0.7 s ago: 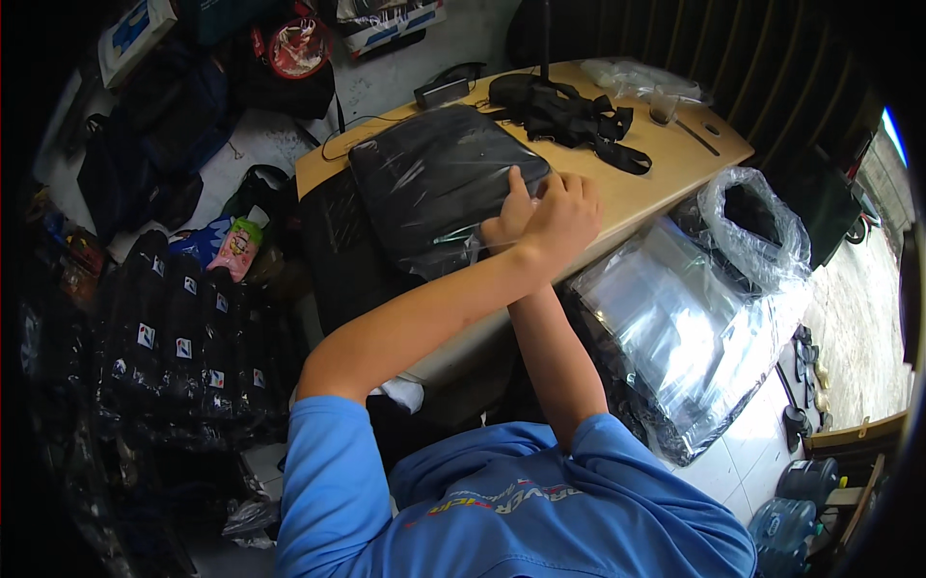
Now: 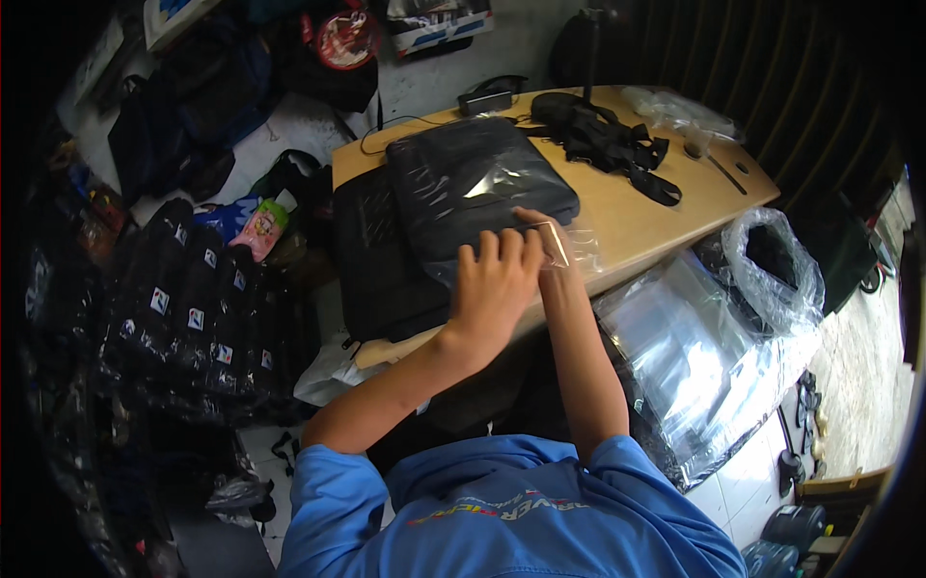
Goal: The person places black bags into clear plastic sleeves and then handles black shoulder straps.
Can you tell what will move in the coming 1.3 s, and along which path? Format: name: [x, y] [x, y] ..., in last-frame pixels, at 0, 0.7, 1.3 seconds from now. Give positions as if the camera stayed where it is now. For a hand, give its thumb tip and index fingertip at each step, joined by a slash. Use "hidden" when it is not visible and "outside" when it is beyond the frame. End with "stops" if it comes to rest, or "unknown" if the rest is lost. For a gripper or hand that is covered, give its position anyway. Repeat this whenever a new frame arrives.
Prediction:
clear plastic sleeve: [486, 205] [470, 216] [480, 221]
left hand: [512, 263]/[526, 228] [527, 264]/[530, 235] [539, 279]/[537, 254]
right hand: [517, 217]/[509, 205] [507, 223]/[500, 222] [506, 238]/[506, 216]

